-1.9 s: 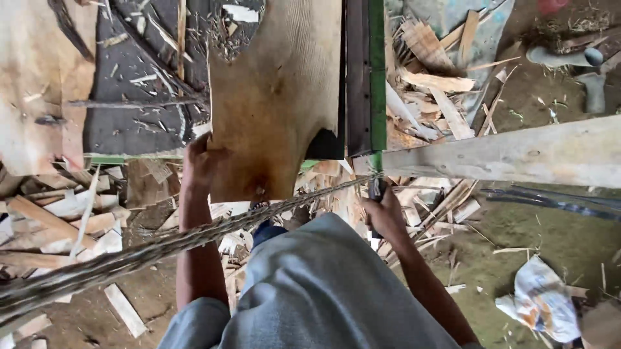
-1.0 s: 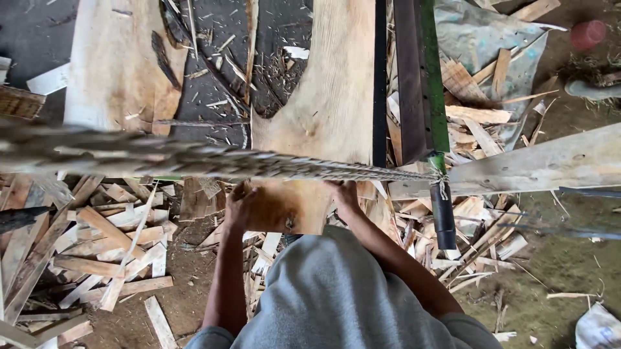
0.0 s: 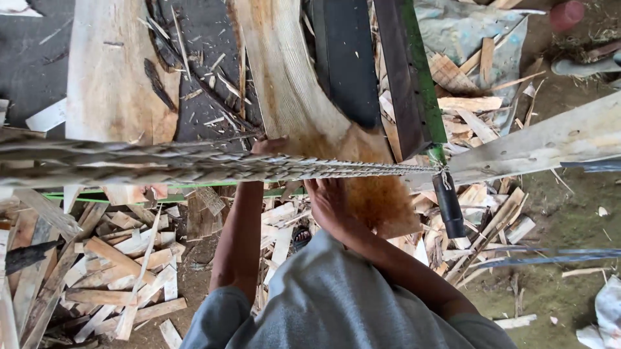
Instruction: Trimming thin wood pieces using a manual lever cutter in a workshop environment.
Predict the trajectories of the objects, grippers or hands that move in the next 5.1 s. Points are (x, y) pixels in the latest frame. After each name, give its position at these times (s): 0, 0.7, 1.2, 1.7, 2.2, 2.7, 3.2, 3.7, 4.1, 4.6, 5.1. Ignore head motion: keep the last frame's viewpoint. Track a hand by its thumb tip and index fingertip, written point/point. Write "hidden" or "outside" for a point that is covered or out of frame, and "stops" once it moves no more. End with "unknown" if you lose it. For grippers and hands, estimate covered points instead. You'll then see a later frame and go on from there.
thin wood veneer sheet with brown stain: (306, 107) (323, 118) (341, 123) (346, 120) (342, 123) (338, 119) (340, 112) (342, 94) (344, 87) stops
green cutter lever with blade and black handle: (413, 87) (400, 86) (412, 79) (410, 85) (395, 98) (387, 100) (395, 99) (392, 94) (392, 86) (398, 81) (396, 93)
left hand: (286, 143)/(287, 135) (297, 149)/(301, 133) (317, 150)/(314, 140) (320, 125)/(323, 124) (318, 127)/(312, 113) (316, 124)/(307, 111) (316, 100)/(308, 99) (332, 87)/(320, 86) (331, 92)/(319, 90) (335, 91)/(325, 88) (333, 82)/(326, 79)
right hand: (317, 190)/(308, 167) (438, 184)/(420, 182) (425, 190)/(426, 176) (419, 191)/(421, 180) (407, 197)/(410, 182) (396, 201)/(401, 191) (403, 195)/(409, 188) (395, 193)/(404, 184) (398, 197)/(406, 188) (407, 189)/(415, 180) (395, 201)/(406, 188)

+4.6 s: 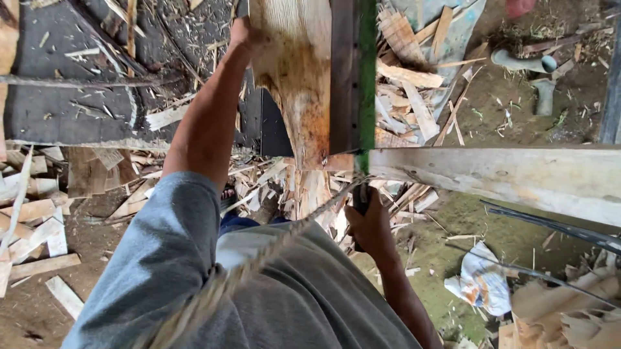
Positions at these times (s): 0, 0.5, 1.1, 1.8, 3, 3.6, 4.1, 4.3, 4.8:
thin wood veneer sheet with brown stain: (294, 53) (301, 54) (255, 65) (73, 163) (115, 111) (154, 84) (151, 85) (149, 81) (103, 77)
green cutter lever with blade and black handle: (355, 82) (353, 85) (368, 96) (354, 129) (362, 132) (355, 125) (379, 126) (344, 114) (365, 109)
left hand: (281, 60)/(270, 51) (281, 44)/(273, 35) (241, 93)/(237, 74) (183, 135)/(193, 125) (224, 122)/(219, 119) (247, 100)/(253, 104) (248, 103)/(251, 104) (247, 100)/(251, 102) (230, 141)/(231, 142)
right hand: (348, 208)/(359, 195) (336, 207)/(351, 192) (355, 227)/(371, 210) (344, 232)/(359, 218) (351, 232)/(366, 216) (344, 218)/(359, 208) (367, 230)/(388, 211) (334, 213)/(345, 208) (351, 227)/(361, 227)

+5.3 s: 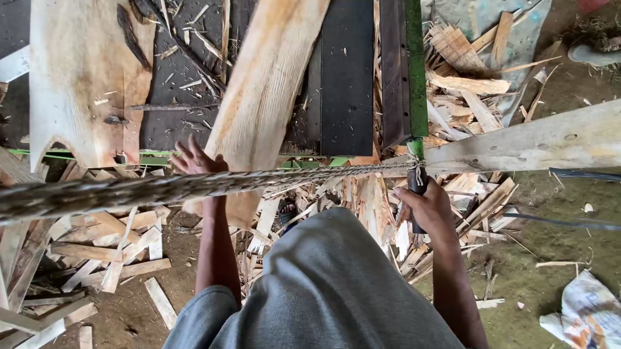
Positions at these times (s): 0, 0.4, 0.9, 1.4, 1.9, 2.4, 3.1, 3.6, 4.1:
thin wood veneer sheet with brown stain: (260, 97) (262, 96) (181, 127) (184, 110) (219, 87) (220, 80) (224, 86) (223, 85) (223, 92)
green cutter lever with blade and black handle: (407, 78) (404, 76) (404, 78) (412, 96) (408, 107) (390, 112) (391, 106) (416, 106) (416, 90)
left hand: (243, 161)/(248, 155) (264, 169)/(283, 171) (164, 182)/(166, 175) (102, 149)/(121, 143) (208, 104)/(202, 101) (222, 94)/(223, 97) (230, 94)/(232, 93) (228, 94)/(230, 95) (213, 103)/(206, 88)
right hand: (397, 190)/(407, 194) (397, 193)/(410, 195) (395, 192)/(403, 193) (402, 186)/(409, 184) (399, 186)/(414, 176) (384, 191)/(403, 179) (389, 190)/(399, 188) (413, 189)/(432, 181) (419, 192)/(433, 194)

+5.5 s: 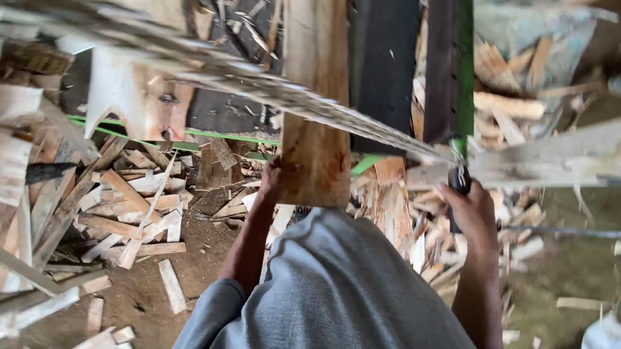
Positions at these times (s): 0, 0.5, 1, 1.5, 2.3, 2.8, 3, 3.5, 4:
thin wood veneer sheet with brown stain: (316, 78) (190, 78) outside outside outside outside outside hidden hidden
green cutter lever with blade and black handle: (451, 78) (415, 41) (397, 33) stops
wide pale veneer sheet with notched end: (141, 82) (141, 82) (141, 82) (145, 44) (149, 46) (182, 65) (179, 77) (217, 80) (225, 89)
bunch of dark bark strips: (238, 44) (238, 44) (238, 44) (238, 44) (237, 29) (256, 44) (280, 71) (403, 212) (419, 280)
left hand: (295, 168)/(296, 159) (232, 161)/(224, 144) (30, 96)/(10, 99) (160, 118)/(165, 124) (183, 179)/(188, 181) (191, 177)/(200, 181) (187, 176)/(191, 180) (213, 178)/(222, 176) (236, 177)/(246, 179)
right hand: (442, 188)/(453, 186) (405, 173)/(424, 162) (371, 173)/(385, 159) (342, 200)/(351, 192) (258, 79)/(267, 67) (283, 76)/(289, 80) (307, 103)/(311, 96) (420, 263)/(419, 257) (409, 266)/(414, 267)

